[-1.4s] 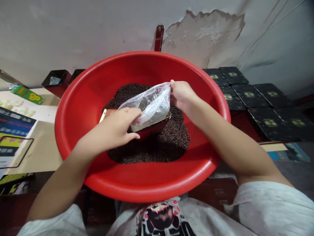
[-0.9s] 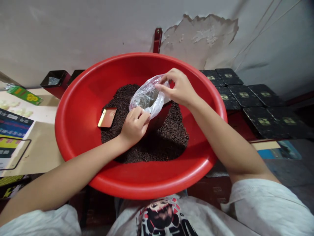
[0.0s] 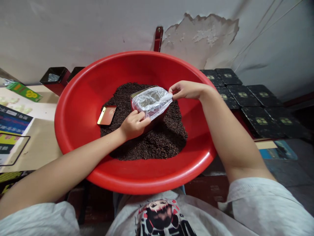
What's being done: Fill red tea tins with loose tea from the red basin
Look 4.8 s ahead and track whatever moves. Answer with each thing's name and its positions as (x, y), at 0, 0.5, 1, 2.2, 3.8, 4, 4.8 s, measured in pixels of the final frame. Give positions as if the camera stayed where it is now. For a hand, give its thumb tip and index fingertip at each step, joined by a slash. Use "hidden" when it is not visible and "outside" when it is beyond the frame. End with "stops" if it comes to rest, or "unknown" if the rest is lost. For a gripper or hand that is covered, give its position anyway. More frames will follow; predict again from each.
red tea tin: (152, 113) (150, 109) (146, 106) (145, 108) (151, 118) (153, 116) (144, 110)
clear plastic liner bag: (151, 102) (145, 95) (146, 95) (145, 99) (151, 111) (155, 107) (140, 92)
left hand: (146, 119)/(148, 124) (142, 115)/(148, 107) (145, 117)/(153, 108) (148, 114)/(147, 114) (134, 107)/(135, 107) (148, 121)/(142, 113) (131, 100)/(127, 103)
right hand: (171, 101)/(173, 99) (164, 89)/(166, 90) (161, 86)/(161, 88) (152, 97)/(150, 99) (154, 103)/(155, 102) unknown

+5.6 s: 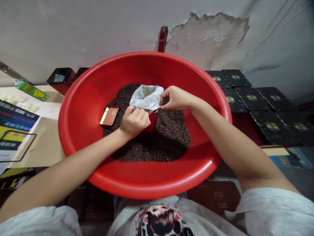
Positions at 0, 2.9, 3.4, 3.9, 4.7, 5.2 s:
red tea tin: (149, 112) (156, 115) (154, 110) (149, 113) (155, 91) (156, 92)
clear plastic liner bag: (147, 98) (163, 119) (156, 107) (149, 112) (154, 101) (154, 105)
left hand: (146, 114)/(143, 119) (150, 130)/(151, 111) (139, 109)/(142, 95) (133, 108)/(138, 97) (141, 100)/(143, 86) (142, 105)/(145, 92)

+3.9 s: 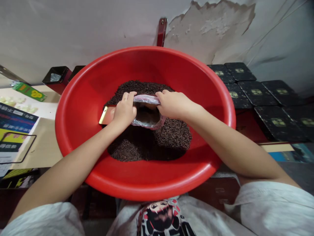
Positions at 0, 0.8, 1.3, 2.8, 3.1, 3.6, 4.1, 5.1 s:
red tea tin: (148, 111) (155, 88) (155, 89) (153, 102) (154, 98) (154, 101) (154, 101) (151, 100)
clear plastic liner bag: (148, 111) (153, 99) (154, 103) (148, 114) (148, 110) (152, 114) (152, 113) (149, 113)
left hand: (132, 107)/(136, 95) (140, 98)/(142, 83) (142, 103)/(144, 90) (155, 145)/(164, 143) (151, 123)/(157, 120) (133, 113)/(130, 107) (134, 116)/(132, 119) (152, 136)/(162, 134)
right hand: (158, 105)/(157, 100) (166, 96)/(163, 84) (167, 102)/(167, 88) (160, 118)/(152, 100) (161, 117)/(153, 96) (156, 98)/(162, 89) (155, 102)/(165, 87) (153, 103)/(162, 87)

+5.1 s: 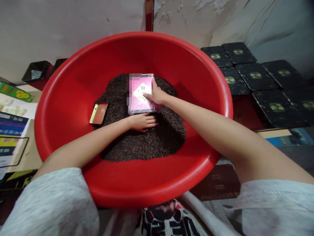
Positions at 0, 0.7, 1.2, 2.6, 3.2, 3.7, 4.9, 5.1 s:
left hand: (146, 131)/(156, 128) (149, 147)/(157, 144) (149, 122)/(153, 120) (144, 155)/(155, 150) (148, 132)/(156, 123) (148, 133)/(156, 131) (162, 158)/(161, 157) (163, 156)/(160, 152)
right hand: (145, 96)/(153, 78) (145, 96)/(154, 78) (145, 94)/(154, 77) (146, 96)/(153, 78) (146, 97)/(151, 81) (151, 112)/(142, 101) (149, 108)/(146, 102) (150, 108)/(146, 102)

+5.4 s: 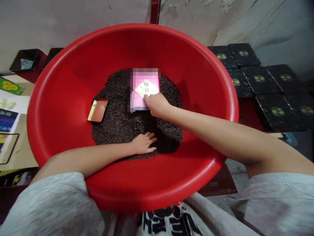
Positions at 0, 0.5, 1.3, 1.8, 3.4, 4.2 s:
red tea tin: (145, 91) (146, 93) (161, 82) (153, 86) (157, 91) (157, 91)
clear plastic liner bag: (141, 106) (139, 104) (164, 69) (153, 82) (157, 88) (157, 88)
left hand: (157, 149)/(155, 140) (150, 130)/(148, 128) (147, 80)/(149, 81) (145, 88)/(146, 89) (139, 90)/(139, 77) (143, 123)/(136, 115)
right hand: (152, 107)/(147, 101) (150, 110)/(145, 104) (172, 71)/(176, 69) unknown

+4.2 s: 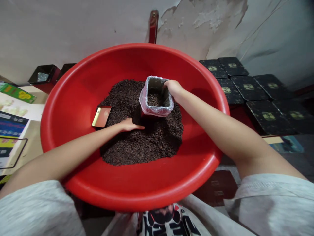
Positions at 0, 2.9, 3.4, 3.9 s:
left hand: (144, 128)/(137, 121) (132, 114)/(128, 108) (137, 119)/(133, 120) (128, 144)/(122, 125)
right hand: (164, 86)/(163, 87) (162, 70)/(157, 81) (163, 75)/(160, 81) (162, 69)/(158, 82)

